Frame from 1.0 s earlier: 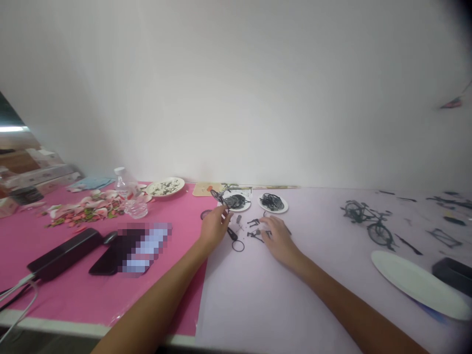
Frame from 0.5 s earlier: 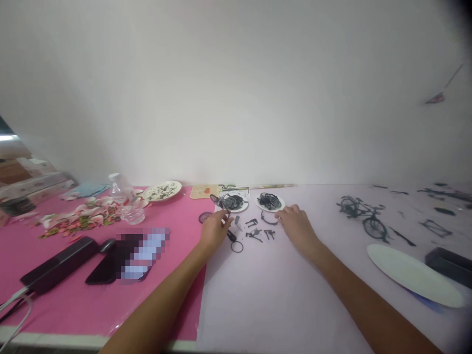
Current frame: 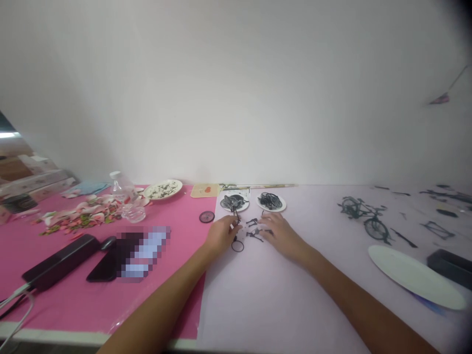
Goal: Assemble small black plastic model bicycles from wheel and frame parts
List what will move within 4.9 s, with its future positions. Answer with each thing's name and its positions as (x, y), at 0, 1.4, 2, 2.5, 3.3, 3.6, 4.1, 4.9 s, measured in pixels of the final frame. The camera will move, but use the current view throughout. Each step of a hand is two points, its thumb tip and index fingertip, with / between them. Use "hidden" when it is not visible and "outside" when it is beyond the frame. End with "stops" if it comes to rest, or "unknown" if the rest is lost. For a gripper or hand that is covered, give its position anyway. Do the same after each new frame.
partly assembled black model bicycle: (235, 214) (238, 214) (238, 215) (238, 214) (244, 216) stops
left hand: (240, 225)/(241, 220) (243, 228)/(245, 223) (243, 227)/(243, 222) (243, 228)/(244, 223) (245, 231)/(248, 228) (246, 233)/(248, 231) stops
right hand: (261, 230)/(257, 223) (259, 228)/(258, 231) (256, 235)/(251, 228) (255, 234)/(250, 233) (254, 232)/(250, 231) (254, 234)/(252, 228) (253, 234)/(251, 232) (254, 235)/(250, 233)

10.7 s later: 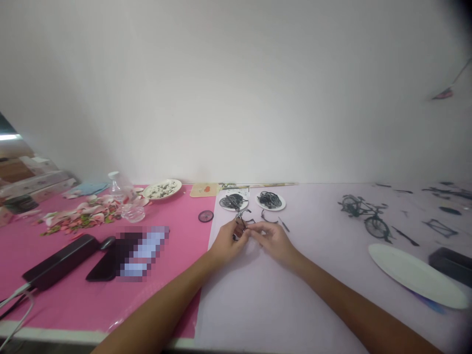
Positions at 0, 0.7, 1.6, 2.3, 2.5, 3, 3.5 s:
right hand: (250, 231)/(247, 228) (250, 232)/(248, 231) (250, 231)/(248, 239) (249, 232)/(248, 239) (250, 232)/(248, 239) (250, 232)/(249, 240) (250, 232)/(251, 242)

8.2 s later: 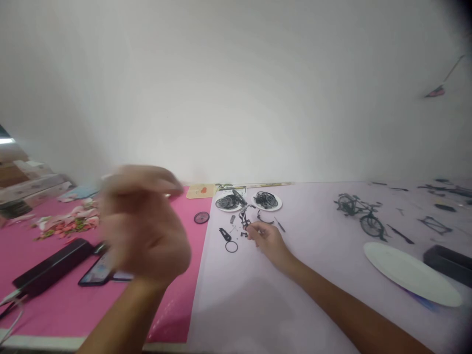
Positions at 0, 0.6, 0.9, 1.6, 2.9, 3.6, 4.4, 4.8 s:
partly assembled black model bicycle: (245, 217) (245, 222) (243, 218) (243, 217) (223, 210) (222, 218) (208, 215) (202, 218)
right hand: (248, 226)/(248, 234) (248, 227)/(247, 234) (246, 230)/(244, 235) (246, 231)/(246, 240) (254, 232)/(248, 227) (251, 238)/(249, 240) (249, 237)/(251, 241) (248, 234)/(250, 239)

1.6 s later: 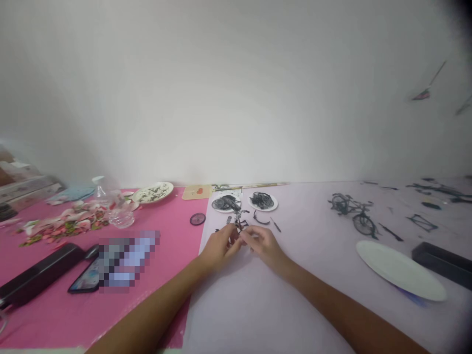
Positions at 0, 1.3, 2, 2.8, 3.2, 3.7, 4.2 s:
partly assembled black model bicycle: (238, 219) (218, 212) (217, 220) (203, 217) (197, 220) (194, 224) (190, 223)
left hand: (242, 239)/(240, 237) (226, 227)/(226, 227) (219, 220)/(224, 223) (201, 213)/(207, 219) (198, 217)/(201, 222) (187, 223)/(180, 228) (211, 220)/(215, 223)
right hand: (242, 232)/(242, 241) (250, 233)/(244, 228) (247, 239)/(245, 241) (245, 238)/(247, 242) (244, 235)/(246, 239) stops

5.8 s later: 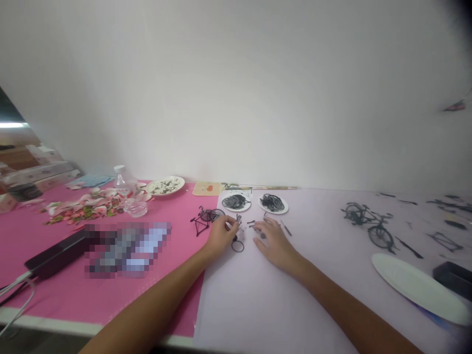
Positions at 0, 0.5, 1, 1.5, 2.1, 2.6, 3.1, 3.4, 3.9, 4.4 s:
left hand: (238, 223)/(237, 226) (239, 223)/(238, 226) (241, 225)/(240, 228) (246, 227)/(242, 233) (255, 240)/(255, 245) (257, 240)/(253, 244) (257, 239)/(252, 244) (256, 240)/(251, 244) stops
right hand: (256, 238)/(252, 229) (248, 247)/(244, 229) (254, 237)/(249, 237) (258, 231)/(256, 228) (262, 228)/(266, 219) (260, 231)/(264, 220) (259, 232)/(262, 223) (259, 232)/(262, 224) (259, 232)/(260, 225) (258, 232)/(263, 215)

